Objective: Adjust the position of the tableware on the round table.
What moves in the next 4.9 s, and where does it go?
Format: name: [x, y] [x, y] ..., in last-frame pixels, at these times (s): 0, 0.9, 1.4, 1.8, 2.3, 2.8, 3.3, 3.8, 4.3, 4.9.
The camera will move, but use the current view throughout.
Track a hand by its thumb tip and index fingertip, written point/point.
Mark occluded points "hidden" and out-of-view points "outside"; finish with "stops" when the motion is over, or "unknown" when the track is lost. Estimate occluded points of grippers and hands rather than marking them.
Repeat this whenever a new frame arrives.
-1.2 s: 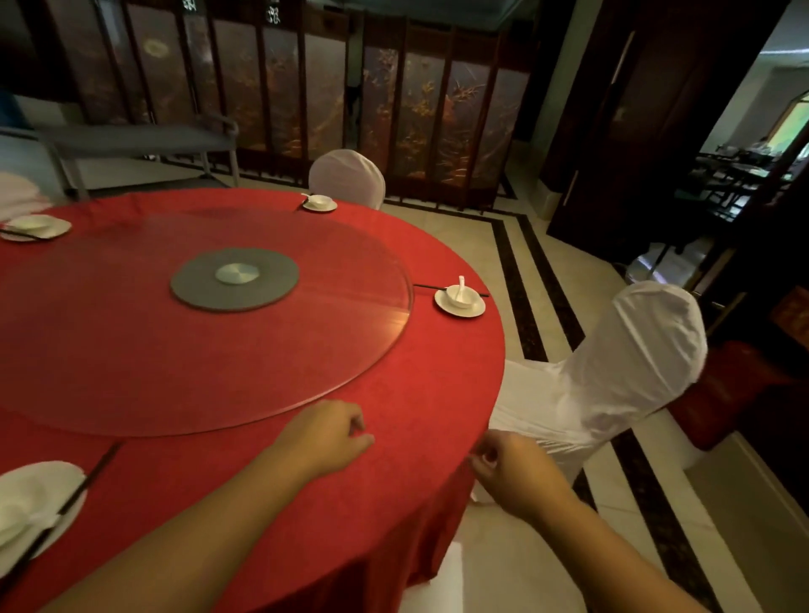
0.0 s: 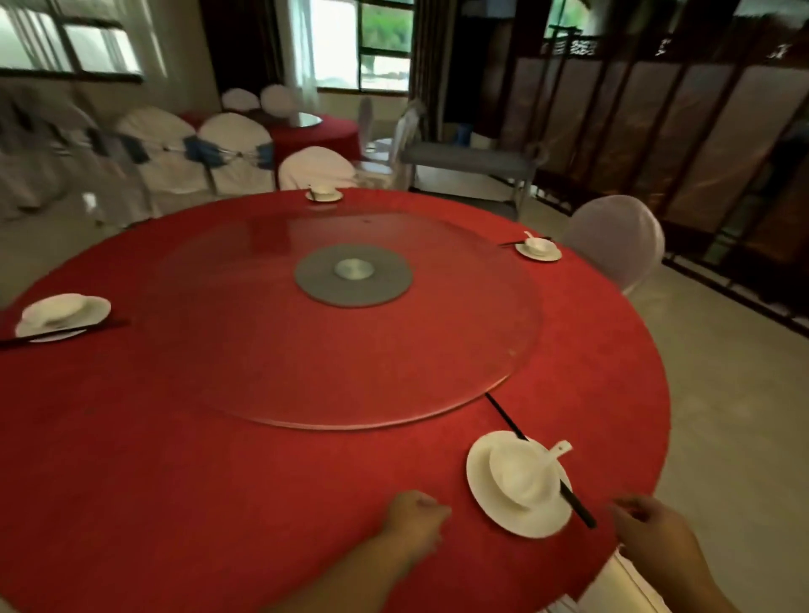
white plate with bowl and spoon: [520, 482] [516, 486] [496, 494] [491, 495] [484, 492] [482, 491] [481, 491] [472, 492] [462, 477] [462, 477]
pair of black chopsticks: [540, 458] [540, 458] [521, 468] [515, 461] [511, 468] [503, 461] [500, 460] [494, 466] [488, 463] [488, 463]
left hand: [448, 512]/[443, 514] [480, 512]/[471, 494] [458, 520]/[449, 502] [454, 523]/[447, 503] [451, 523]/[440, 502] [448, 521]/[437, 499] [445, 519]/[435, 496] [438, 522]/[427, 501] [438, 531]/[425, 529] outside
right hand: [606, 512]/[603, 509] [569, 493]/[557, 478] [551, 503]/[538, 488] [535, 519]/[530, 492] [551, 522]/[541, 500] [534, 510]/[523, 496] [532, 506]/[519, 495] [524, 514]/[513, 502] [552, 529]/[546, 513] outside

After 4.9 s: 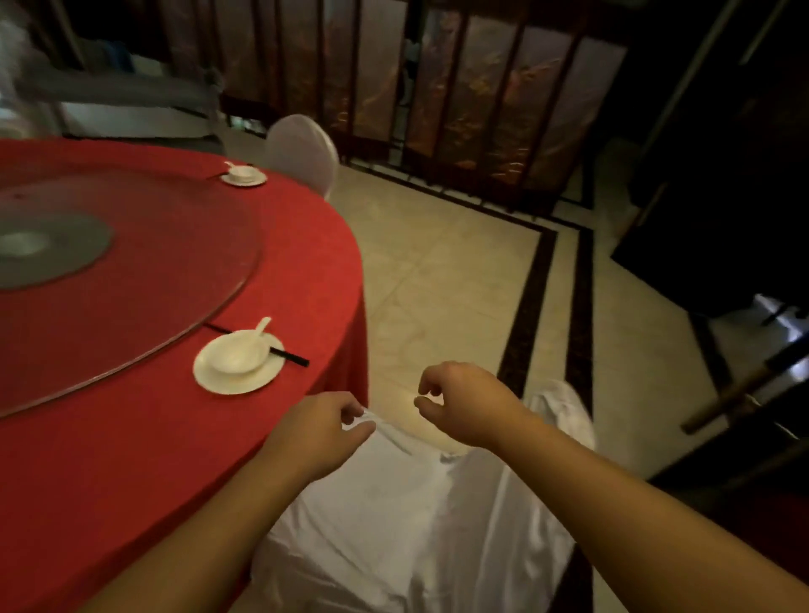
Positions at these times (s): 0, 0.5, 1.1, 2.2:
left hand: [374, 422]/[363, 417] [548, 352]/[526, 342] [492, 229]/[473, 225] [340, 164]/[344, 167]
right hand: [414, 398]/[421, 392] [568, 335]/[564, 325] [530, 220]/[521, 217] [348, 127]/[348, 130]

